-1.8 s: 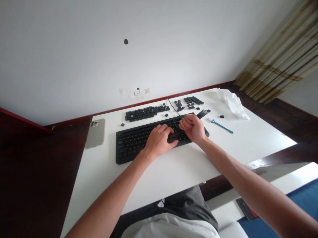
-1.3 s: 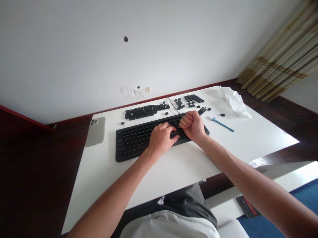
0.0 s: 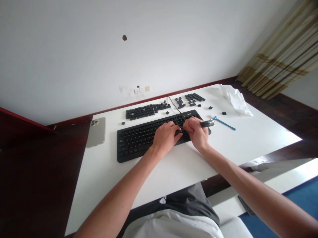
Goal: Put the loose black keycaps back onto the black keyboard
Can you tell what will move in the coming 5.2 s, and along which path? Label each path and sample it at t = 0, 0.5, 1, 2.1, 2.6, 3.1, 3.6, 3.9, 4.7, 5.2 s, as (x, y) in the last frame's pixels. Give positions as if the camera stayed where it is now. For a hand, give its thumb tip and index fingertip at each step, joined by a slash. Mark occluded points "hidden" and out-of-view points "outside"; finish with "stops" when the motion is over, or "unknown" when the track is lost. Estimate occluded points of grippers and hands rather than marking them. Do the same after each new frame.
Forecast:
black pen-shaped keycap puller: (205, 124) (201, 126) (209, 118) (197, 127) (190, 127) (194, 123) (182, 126) (180, 124) (182, 125) (182, 122)
right hand: (189, 118)/(193, 130) (190, 123)/(186, 126) (195, 115)/(189, 123) (186, 128)/(185, 131) (190, 128)/(185, 132) (188, 128)/(192, 134) (185, 132)/(189, 135) stops

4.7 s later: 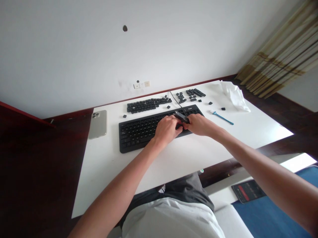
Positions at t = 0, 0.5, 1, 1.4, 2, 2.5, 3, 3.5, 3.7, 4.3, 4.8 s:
black pen-shaped keycap puller: (183, 118) (184, 116) (204, 107) (230, 108) (220, 105) (209, 101) (185, 119) (189, 111) (198, 100) (201, 104) (203, 103)
left hand: (181, 127)/(181, 125) (181, 127)/(180, 125) (179, 127)/(182, 126) (177, 127)/(181, 124) (172, 128)/(179, 124) (167, 122)/(172, 122) (169, 124)/(172, 124) (170, 124)/(173, 124) (173, 127)/(174, 124) (169, 125)/(177, 127) (170, 126)/(178, 127)
right hand: (185, 123)/(188, 127) (185, 124)/(190, 127) (198, 112)/(202, 115) (224, 109)/(227, 113) unknown

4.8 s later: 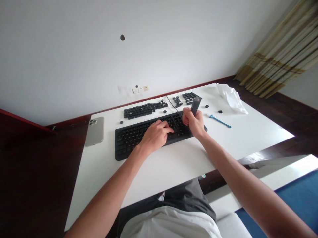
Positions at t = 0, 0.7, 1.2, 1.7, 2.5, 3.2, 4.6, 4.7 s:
black pen-shaped keycap puller: (195, 108) (195, 107) (234, 111) (238, 117) (233, 117) stops
left hand: (166, 131)/(174, 132) (166, 132)/(172, 133) (167, 130)/(170, 129) (173, 133)/(173, 132) (173, 132)/(172, 131) (175, 132)/(174, 132) stops
right hand: (183, 108)/(189, 119) (186, 106)/(185, 113) (226, 114)/(227, 111) (233, 120)/(233, 116) (167, 101)/(164, 102) (163, 106)/(161, 107) stops

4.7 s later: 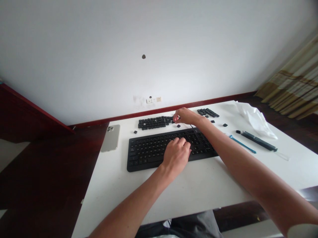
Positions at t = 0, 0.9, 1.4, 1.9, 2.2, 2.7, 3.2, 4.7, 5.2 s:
black keycap: hidden (175, 120) (189, 136) (186, 143) (186, 144) (186, 145) (186, 146) hidden hidden
left hand: (190, 150)/(188, 149) (190, 150)/(189, 148) (172, 133)/(174, 135) (184, 145)/(185, 142) (183, 144)/(185, 143) (183, 146)/(183, 147) (183, 144)/(185, 145) (186, 148)/(187, 145) (181, 140)/(183, 142)
right hand: (176, 121)/(174, 123) (176, 120)/(174, 122) (189, 139)/(187, 137) (189, 144)/(187, 143) (190, 143)/(187, 144) (192, 144)/(187, 145) (190, 142)/(187, 146) (187, 120)/(185, 121) (175, 120)/(172, 119)

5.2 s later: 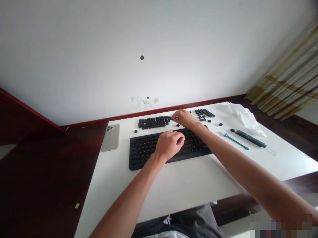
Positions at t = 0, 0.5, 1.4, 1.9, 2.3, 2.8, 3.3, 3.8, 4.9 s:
black keycap: hidden (172, 119) (185, 137) stops
right hand: (175, 119)/(172, 119) (175, 120)/(172, 120) (189, 137)/(186, 136) (190, 138)/(187, 139) (190, 137)/(187, 140) (190, 137)/(188, 141) (191, 137)/(187, 140) (190, 137)/(187, 137) (190, 137)/(189, 140)

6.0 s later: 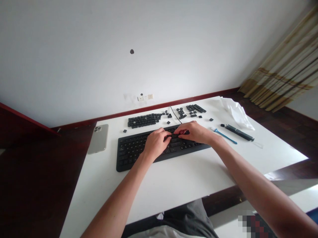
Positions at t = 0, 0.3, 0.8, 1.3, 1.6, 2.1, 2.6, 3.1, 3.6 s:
black pen-shaped keycap puller: (239, 133) (239, 133) (239, 133) (240, 133) (240, 132) (241, 132) (222, 101) (197, 115) (198, 115)
small blue cleaning brush: (225, 136) (225, 136) (225, 134) (217, 123) (213, 136) stops
left hand: (170, 137)/(172, 135) (169, 137)/(171, 135) (169, 136)/(174, 132) (173, 136)/(175, 132) (179, 141)/(177, 132) (181, 144)/(176, 135) (181, 144)/(176, 135) (177, 138)/(176, 135) (177, 136)/(177, 135)
right hand: (179, 136)/(174, 135) (206, 121)/(203, 119) (228, 135)/(223, 133) (215, 123)/(213, 125) (222, 130)/(221, 130) (237, 133)/(236, 131) (199, 101)/(206, 108) (184, 111)/(192, 122) (183, 115)/(190, 123)

